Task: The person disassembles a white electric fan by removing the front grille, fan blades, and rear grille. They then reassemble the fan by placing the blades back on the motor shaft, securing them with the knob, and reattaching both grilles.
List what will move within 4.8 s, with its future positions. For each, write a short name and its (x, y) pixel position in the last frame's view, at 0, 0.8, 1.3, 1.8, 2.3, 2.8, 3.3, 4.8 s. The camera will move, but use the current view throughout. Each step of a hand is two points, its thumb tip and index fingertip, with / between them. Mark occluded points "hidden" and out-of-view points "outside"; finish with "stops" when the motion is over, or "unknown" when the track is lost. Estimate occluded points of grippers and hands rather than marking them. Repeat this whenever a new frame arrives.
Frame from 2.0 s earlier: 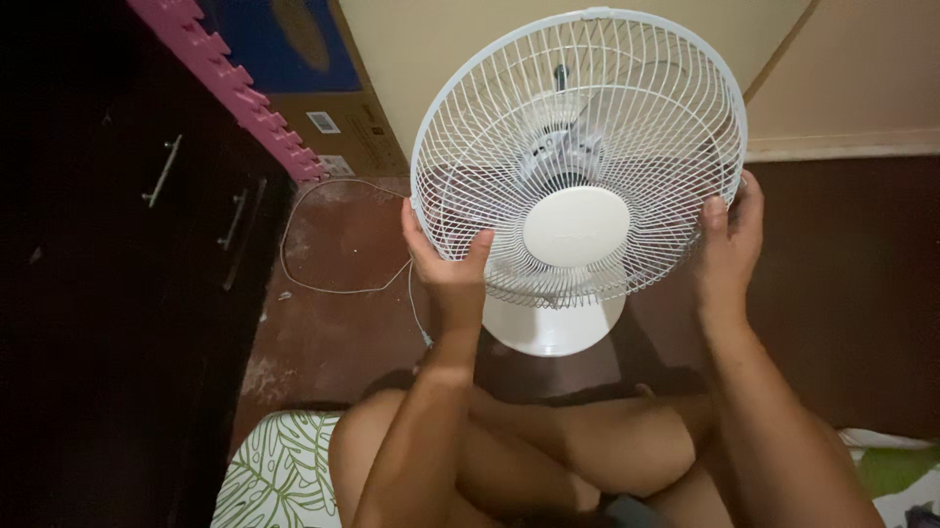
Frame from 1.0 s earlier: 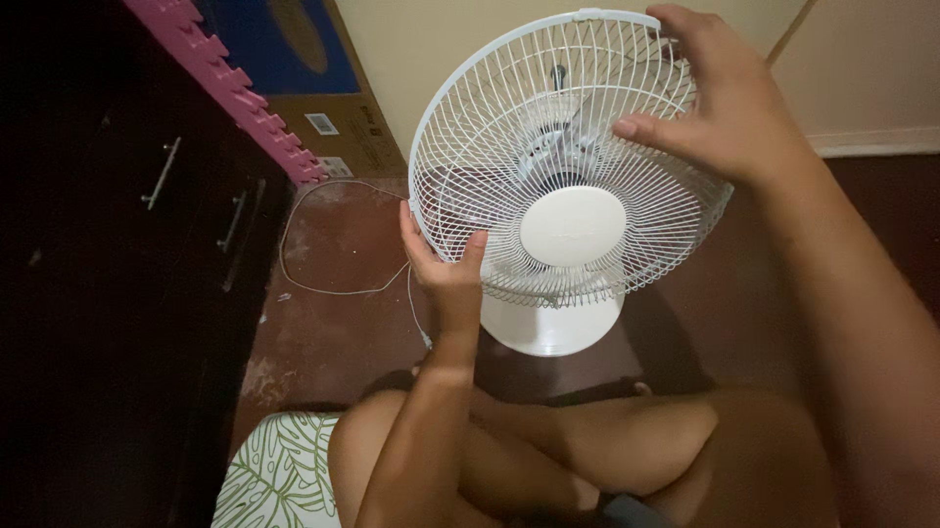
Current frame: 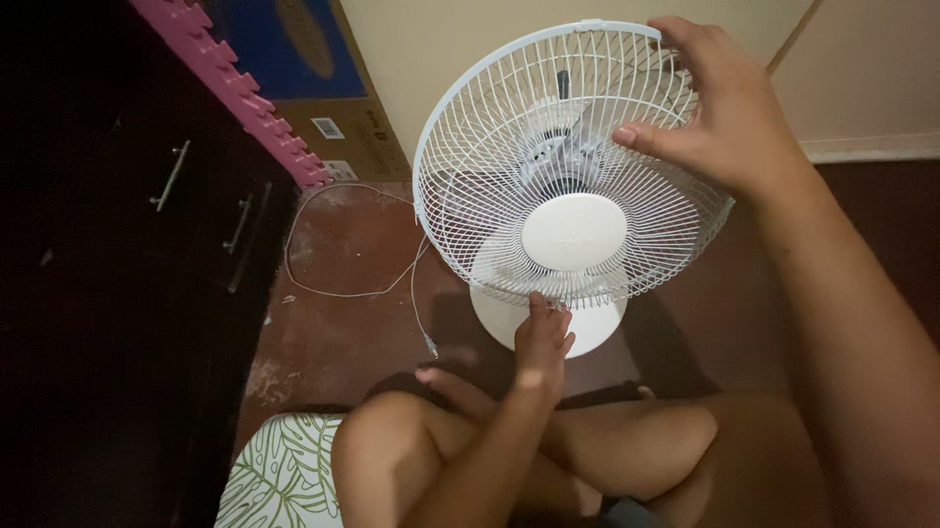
left hand: (530, 296)/(548, 307) (520, 290)/(533, 292) (478, 224)/(408, 186) (473, 223)/(415, 183) (465, 221)/(416, 181) (381, 312)/(394, 268) (373, 348)/(391, 304) (400, 204)/(418, 182)
right hand: (621, 144)/(661, 24) (622, 145)/(663, 25) (627, 147)/(667, 25) (802, 153)/(781, 128) (786, 189)/(744, 160) (813, 296)/(770, 250) (783, 332)/(745, 292) (747, 185)/(707, 175)

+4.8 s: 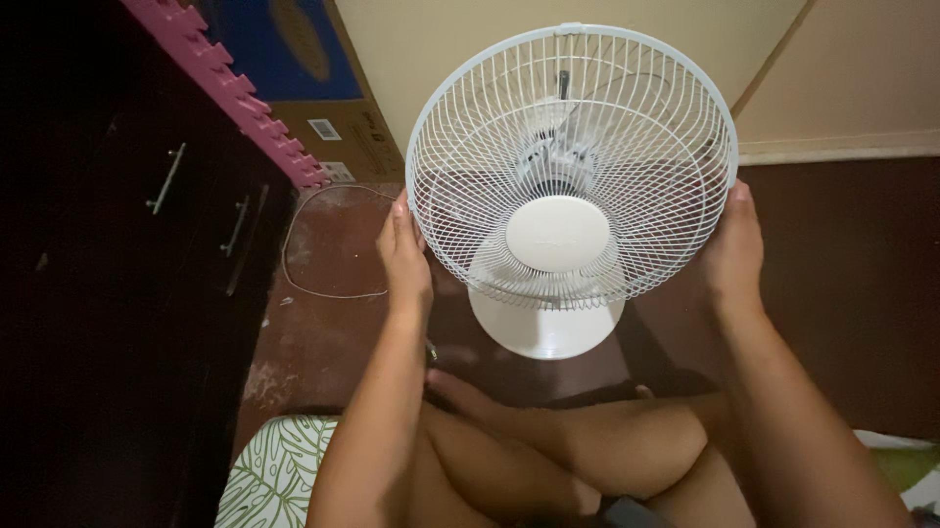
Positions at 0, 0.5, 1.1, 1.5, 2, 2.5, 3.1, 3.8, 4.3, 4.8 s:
left hand: (396, 207)/(414, 185) (414, 214)/(422, 196) (414, 214)/(422, 193) (417, 227)/(412, 189) (411, 228)/(412, 189) (427, 253)/(427, 228) (573, 308)/(560, 309) (557, 325)/(548, 318) (399, 230)/(412, 214) (440, 232)/(424, 207)
right hand: (743, 185)/(703, 175) (746, 179)/(712, 193) (754, 182)/(727, 168) (742, 181)/(710, 180) (744, 184)/(713, 182) (744, 181)/(715, 181) (744, 182)/(713, 181) (741, 184)/(710, 184) (741, 182)/(710, 181) (747, 183)/(723, 168)

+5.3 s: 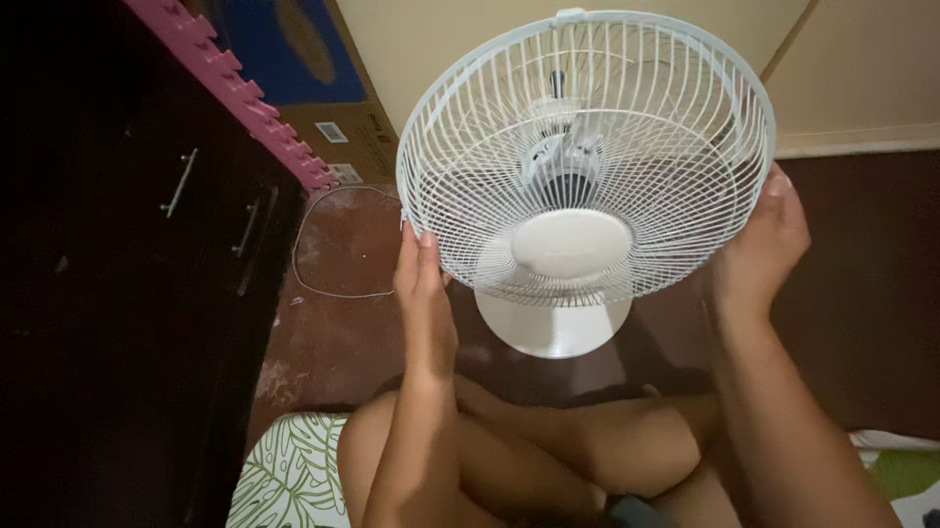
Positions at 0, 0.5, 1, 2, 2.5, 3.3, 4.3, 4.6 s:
white front fan grille with round center cap: (573, 235) (564, 299) (552, 383) (452, 323) (418, 283) (423, 291) (415, 294) (415, 294)
left hand: (425, 234)/(417, 211) (411, 297)/(412, 269) (387, 355)/(419, 318) (358, 333)/(364, 312) (359, 326)/(349, 301) (368, 336)/(374, 326) (388, 238)/(386, 235) (460, 215)/(458, 212)
right hand: (777, 178)/(746, 154) (772, 258)/(751, 228) (759, 347)/(698, 309) (601, 370)/(584, 360) (593, 374)/(574, 362) (593, 375)/(573, 365) (597, 370)/(582, 352) (596, 376)/(580, 358)

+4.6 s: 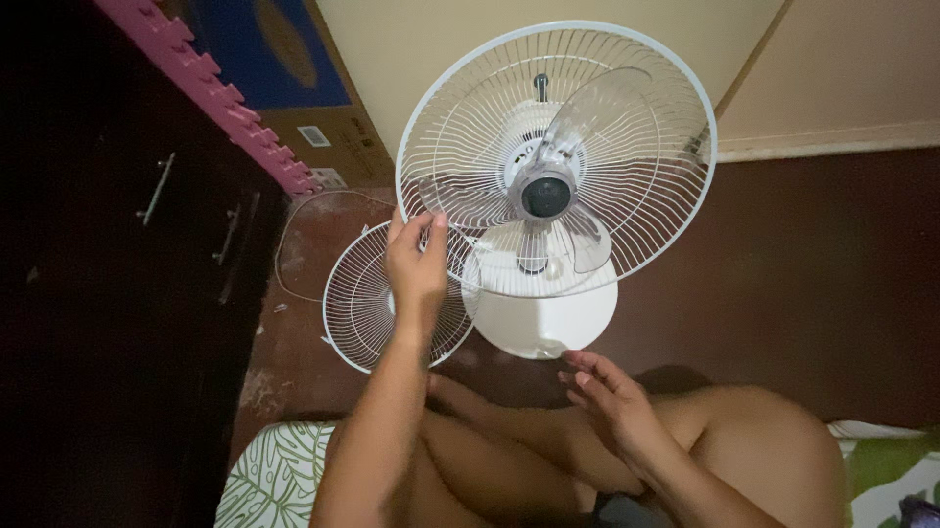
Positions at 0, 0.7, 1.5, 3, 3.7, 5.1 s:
right hand: (582, 377)/(567, 360) (562, 244)/(556, 207) (533, 211)/(566, 203) (555, 228)/(541, 200) (535, 224)/(562, 184) (551, 222)/(558, 193)

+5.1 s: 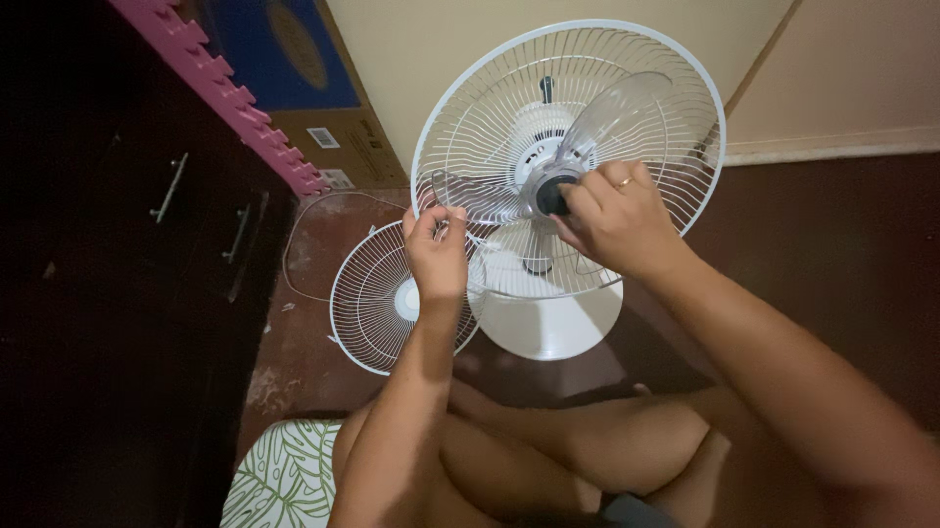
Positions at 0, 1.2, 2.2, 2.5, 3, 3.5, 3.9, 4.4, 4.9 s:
black round blade knob: (557, 195) (557, 196) (556, 335) (570, 314) (563, 318) (564, 318) (574, 319) stops
left hand: (462, 211)/(456, 217) (461, 211)/(459, 214) (462, 211)/(457, 217) (461, 212)/(458, 217) (460, 213)/(456, 218) (460, 212)/(456, 218) (459, 211)/(455, 220) (458, 210)/(455, 220) (440, 225)/(431, 222)
right hand: (560, 220)/(568, 192) (556, 216)/(582, 204) (565, 345)/(560, 330) (575, 313)/(571, 303) (563, 320)/(570, 320) (565, 345)/(564, 327) (666, 198)/(664, 190) (689, 178)/(685, 169) (691, 174)/(686, 163)

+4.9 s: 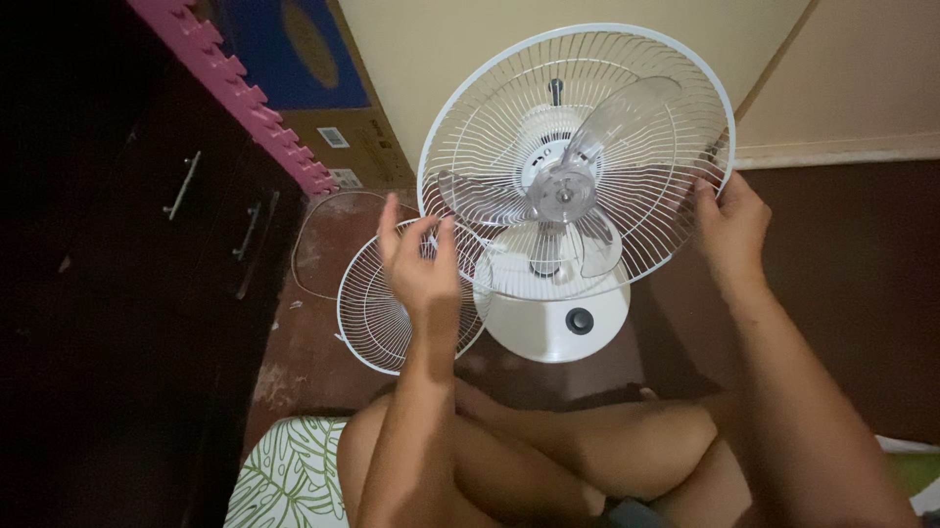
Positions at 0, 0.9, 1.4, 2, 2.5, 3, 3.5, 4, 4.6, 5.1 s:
clear plastic fan blades: (562, 194) (567, 193) (566, 192) (570, 202) (571, 202) (573, 202) (579, 206) (589, 214) (579, 208) (575, 207)
left hand: (449, 225)/(440, 223) (565, 208)/(563, 162) (565, 208)/(566, 166) (567, 211)/(571, 169) (572, 210)/(570, 177) (569, 212)/(567, 179) (577, 214)/(585, 175) (584, 223)/(584, 187) (577, 217)/(572, 187) (573, 217)/(570, 185)
right hand: (701, 179)/(696, 167) (703, 182)/(697, 173) (702, 183)/(695, 175) (702, 179)/(695, 171) (705, 179)/(698, 171) (706, 182)/(702, 177) (711, 177)/(707, 176) (704, 173)/(702, 170) (699, 177)/(705, 171) (706, 176)/(718, 164)

